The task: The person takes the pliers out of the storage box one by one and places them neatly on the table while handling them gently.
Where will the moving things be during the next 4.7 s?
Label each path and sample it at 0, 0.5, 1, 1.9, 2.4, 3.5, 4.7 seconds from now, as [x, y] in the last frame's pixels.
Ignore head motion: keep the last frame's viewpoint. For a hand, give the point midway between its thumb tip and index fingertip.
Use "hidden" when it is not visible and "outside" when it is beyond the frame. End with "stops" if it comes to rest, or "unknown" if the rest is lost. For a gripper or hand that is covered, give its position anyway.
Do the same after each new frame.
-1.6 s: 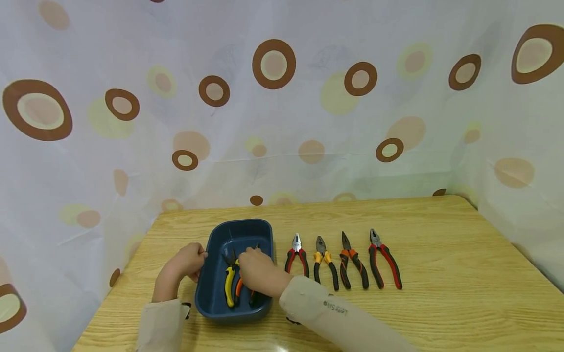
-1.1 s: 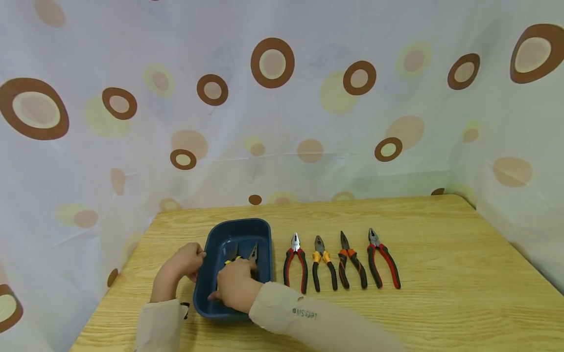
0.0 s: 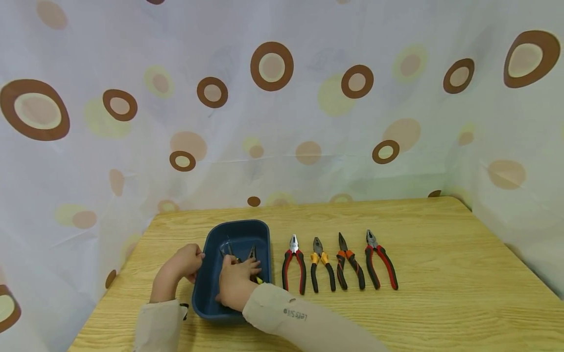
yellow-handled needle-nose pliers: [241, 266] [234, 293] [235, 268] [253, 245] [273, 243] [313, 241] [370, 247]
right hand: [234, 275] [235, 277] [240, 276] [260, 259] [279, 255] [317, 256] [373, 257]

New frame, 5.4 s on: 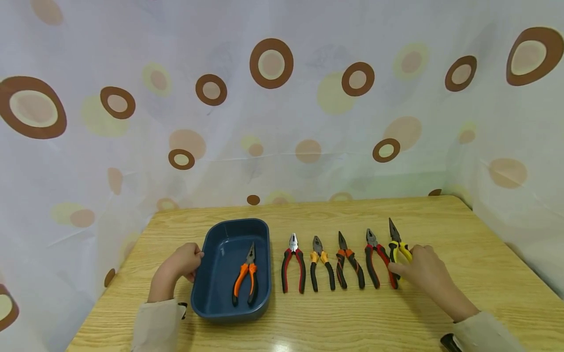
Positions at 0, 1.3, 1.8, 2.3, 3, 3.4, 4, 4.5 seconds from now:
yellow-handled needle-nose pliers: [399, 248] [420, 257] [422, 258] [420, 257] [412, 254] stops
right hand: [401, 258] [420, 267] [421, 268] [419, 264] [410, 263] [409, 263] [401, 256] [361, 238]

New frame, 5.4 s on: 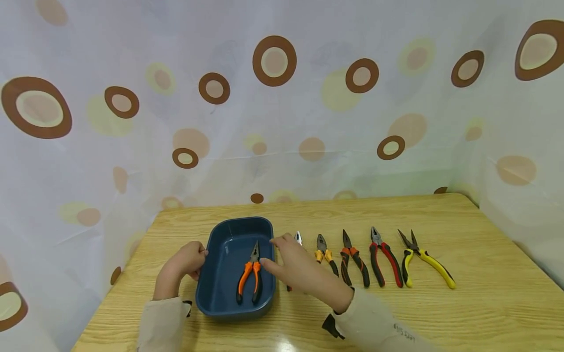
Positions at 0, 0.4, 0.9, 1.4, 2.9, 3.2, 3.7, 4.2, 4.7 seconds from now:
orange-and-black needle-nose pliers: [252, 269] [252, 269] [253, 267] [253, 268] [241, 270] [238, 260] [261, 250] [321, 238] [383, 229]
right hand: [272, 248] [251, 268] [249, 280] [248, 279] [248, 276] [245, 268] [269, 261] [325, 246] [385, 238]

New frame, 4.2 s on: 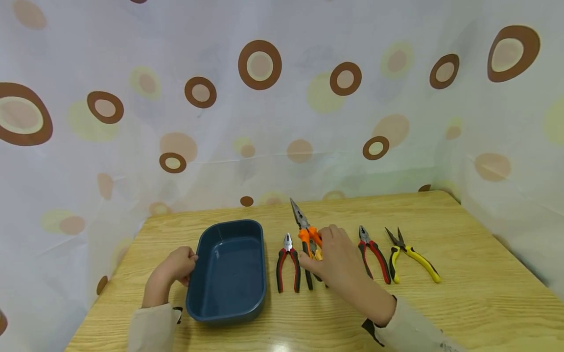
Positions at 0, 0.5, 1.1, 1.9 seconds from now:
orange-and-black needle-nose pliers: [310, 238] [370, 226] [423, 227] [445, 241]
right hand: [315, 245] [372, 235] [421, 238] [443, 252]

